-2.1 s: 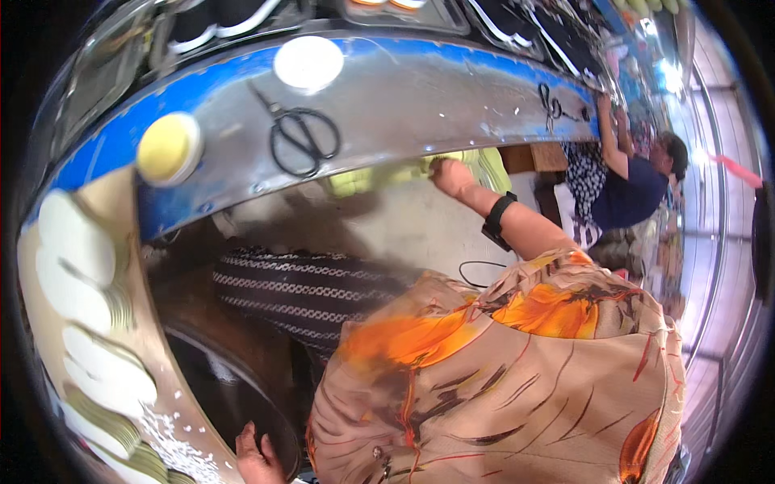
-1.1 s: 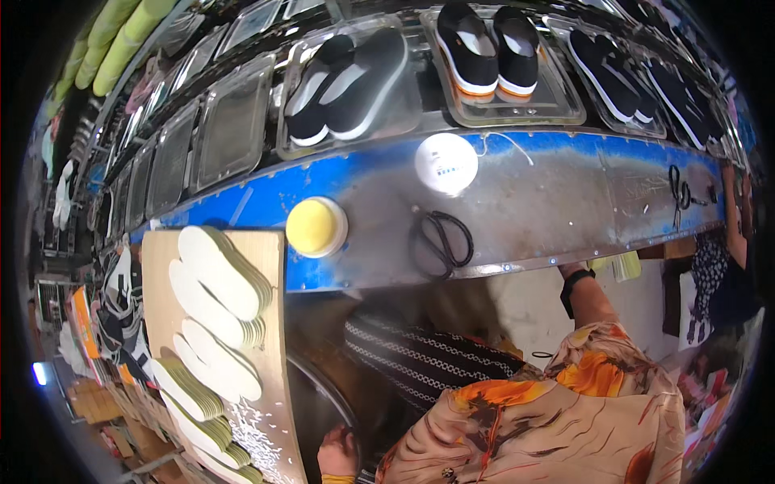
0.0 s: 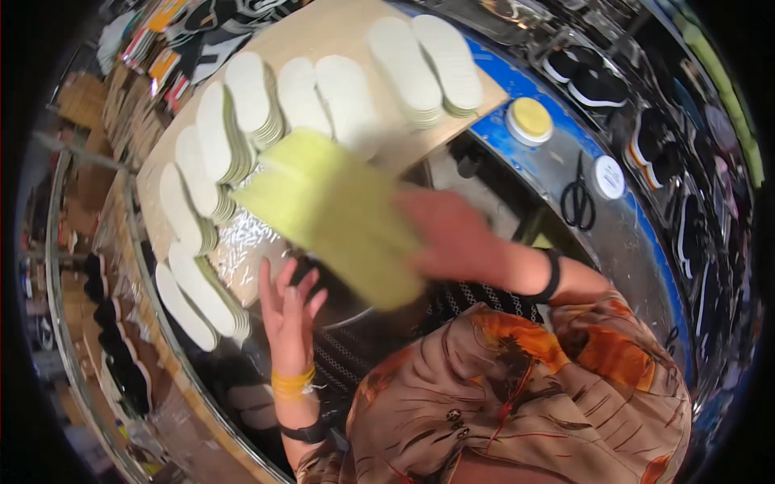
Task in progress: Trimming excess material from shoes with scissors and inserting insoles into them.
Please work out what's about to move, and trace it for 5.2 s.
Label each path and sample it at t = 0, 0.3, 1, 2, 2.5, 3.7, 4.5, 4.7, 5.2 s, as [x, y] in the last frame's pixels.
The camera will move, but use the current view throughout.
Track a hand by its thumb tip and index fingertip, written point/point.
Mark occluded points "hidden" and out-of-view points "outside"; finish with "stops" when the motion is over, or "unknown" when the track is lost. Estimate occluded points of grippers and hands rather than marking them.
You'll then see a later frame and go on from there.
stack of green and white insoles: [345, 206] [306, 228] [317, 250] [346, 275] [345, 139] [353, 81] stops
stack of green and white insoles: [315, 236] [277, 263] [288, 282] [192, 241] [194, 312] [240, 309] [278, 83] [306, 79] [296, 89]
left hand: [292, 289]/[269, 260] [327, 282]/[268, 271] [342, 304]/[273, 291] [250, 289]/[187, 280] [220, 357]/[169, 322] [300, 390]/[327, 379] [323, 301]/[317, 289] [328, 293]/[322, 284] [318, 301]/[316, 296]
right hand: [400, 258]/[396, 201] [375, 290]/[351, 257] [369, 308]/[340, 263] [457, 307]/[397, 266] [460, 174]/[409, 124] [328, 311]/[293, 273] [283, 119]/[305, 95] [310, 108]/[328, 93] [454, 49]/[447, 36]

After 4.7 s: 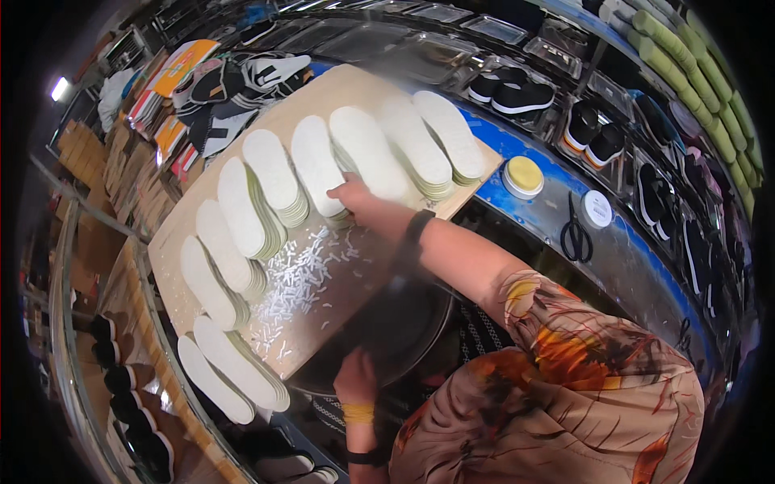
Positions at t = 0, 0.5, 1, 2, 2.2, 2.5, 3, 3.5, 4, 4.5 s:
black-handled scissors: [574, 232] [574, 232] [574, 232] [574, 232] [574, 232] [561, 223] [571, 230] [424, 309] [437, 323] [436, 340]
pair of black shoes with black soles: [511, 90] [511, 90] [492, 86] [325, 335] [328, 338] [318, 329] [327, 364] [359, 393] [347, 382] [287, 403]
left hand: [366, 356]/[359, 349] [357, 366]/[353, 363] [352, 367]/[349, 366] [315, 373]/[286, 373] [349, 367]/[332, 373] [341, 337]/[339, 353] [334, 403]/[327, 405] [347, 423]/[342, 412] [324, 420]/[311, 406] [336, 408]/[332, 400]
right hand: [325, 193]/[337, 179] [440, 127]/[432, 117] [471, 87]/[466, 82] [428, 351]/[392, 328] [537, 224]/[541, 212] [569, 226]/[573, 220] [569, 228]/[555, 209] [432, 325]/[404, 300] [451, 340]/[425, 314] [452, 355]/[431, 327]

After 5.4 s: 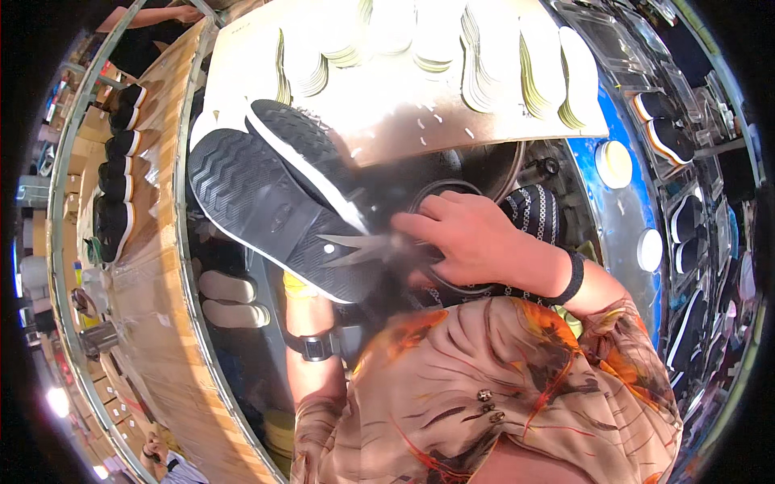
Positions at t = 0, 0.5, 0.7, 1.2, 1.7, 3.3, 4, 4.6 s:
black-handled scissors: [406, 247] [373, 237] [344, 243] [345, 264] [470, 227] hidden [347, 299] [478, 205]
pair of black shoes with black soles: [285, 200] [145, 399] [165, 457] [199, 468] stops
pair of black shoes with orange soles: [662, 127] [662, 127] [662, 127] [662, 127] [662, 127] [663, 78] [358, 177] [355, 189]
left hand: [339, 269]/[344, 260] [203, 386]/[204, 390] [193, 458]/[190, 461] [199, 421]/[190, 421] [354, 233]/[347, 221] [370, 218]/[366, 219] [315, 209]/[294, 202] [348, 210]/[336, 227]
right hand: [417, 272]/[405, 222] [406, 241]/[404, 205] [380, 240]/[374, 206] [384, 262]/[374, 229] [454, 248]/[445, 207] [700, 86]/[708, 79] [380, 284]/[336, 270] [446, 201]/[436, 181]

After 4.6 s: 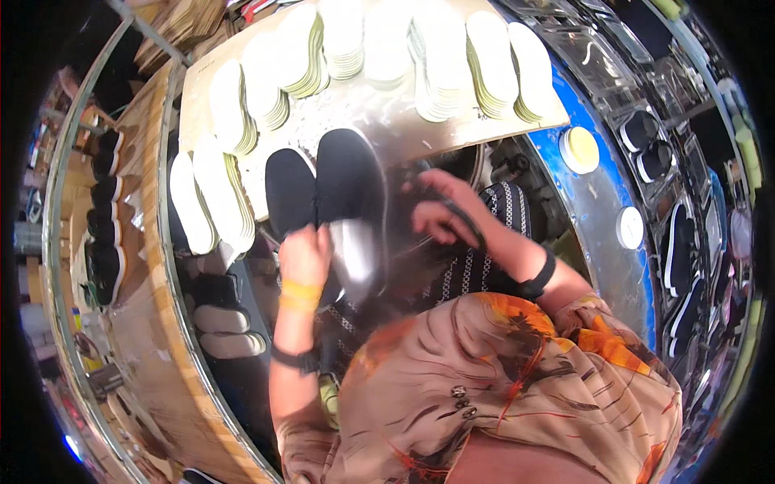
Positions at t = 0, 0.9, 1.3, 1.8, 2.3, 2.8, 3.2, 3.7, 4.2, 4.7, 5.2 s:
black-handled scissors: [442, 208] [436, 213] [448, 215] [469, 208] [602, 228] [610, 226] stops
pair of black shoes with orange soles: [329, 206] [337, 272] [316, 265] [298, 253] [266, 246] [327, 197] [343, 208] stops
single green and white insole: hidden hidden hidden hidden hidden hidden hidden [391, 18] [290, 20] [283, 307] [333, 291]
single green and white insole: hidden hidden hidden hidden hidden hidden hidden [440, 31] outside [444, 242] [382, 283]
left hand: [325, 227]/[315, 244] [303, 299]/[296, 292] [281, 288]/[272, 286] [275, 276]/[265, 274] [281, 270]/[273, 274] [325, 229]/[315, 233] [324, 195]/[323, 169] [387, 73]/[392, 57] [230, 54]/[234, 55] [262, 372]/[252, 354] [362, 376]/[362, 341]
right hand: [413, 208]/[403, 190] [436, 243]/[431, 206] [446, 243]/[438, 209] [466, 229]/[464, 200] [603, 223]/[614, 222] [401, 240]/[394, 183] [450, 107]/[446, 82] [443, 85]/[443, 86] [549, 36]/[545, 18] [509, 244]/[489, 217] [413, 362]/[386, 353]

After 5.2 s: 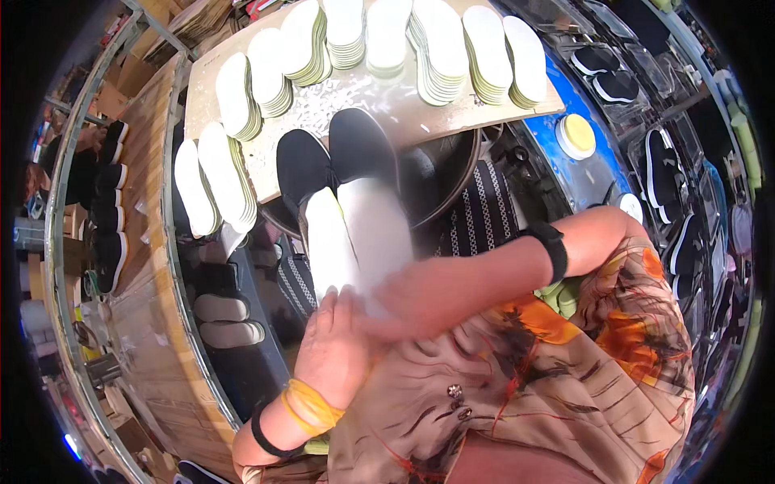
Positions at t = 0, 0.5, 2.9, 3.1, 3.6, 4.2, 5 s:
black-handled scissors: [608, 197] [608, 197] [608, 197] [608, 197] [608, 197] [608, 197] [596, 209]
pair of black shoes with black soles: [605, 73] [605, 73] [585, 50] [561, 37] [546, 22] [303, 166] [325, 150]
single green and white insole: [331, 246] [316, 207] hidden hidden hidden hidden hidden
single green and white insole: [378, 236] [359, 200] hidden hidden hidden hidden hidden
left hand: [357, 333]/[358, 297] [322, 246]/[323, 238] [339, 209]/[335, 208] [315, 220]/[312, 226] [335, 203]/[329, 201] [293, 202]/[268, 194] [334, 174]/[330, 179]
right hand: [409, 318]/[382, 306] [394, 232]/[390, 222] [587, 44]/[599, 36] [537, 28]/[543, 35] [555, 34]/[564, 26] [390, 212]/[372, 184] [602, 213]/[613, 209]

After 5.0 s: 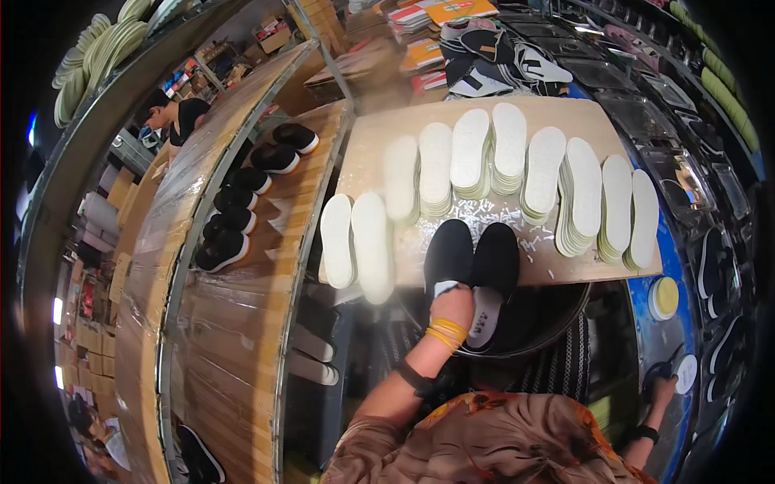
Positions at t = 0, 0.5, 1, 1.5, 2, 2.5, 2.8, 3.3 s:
black-handled scissors: [662, 371] [604, 314] [543, 325] [546, 340] [520, 343] [506, 350] [494, 350] [452, 348]
pair of black shoes with black soles: [472, 278] [430, 310] [447, 341] [448, 334] [403, 298] [407, 297] [427, 299] [207, 374]
left hand: [467, 293]/[462, 296] [397, 330]/[399, 327] [404, 349]/[413, 338] [403, 338]/[407, 325] [394, 370]/[407, 364] [409, 329]/[426, 330] [392, 358]/[411, 355] [199, 381]/[194, 384]
right hand: [665, 377]/[676, 374] [599, 323]/[582, 301] [521, 342]/[524, 315] [528, 366]/[530, 335] [502, 367]/[506, 331] [496, 371]/[501, 335] [501, 370]/[504, 336] [485, 352]/[489, 322]

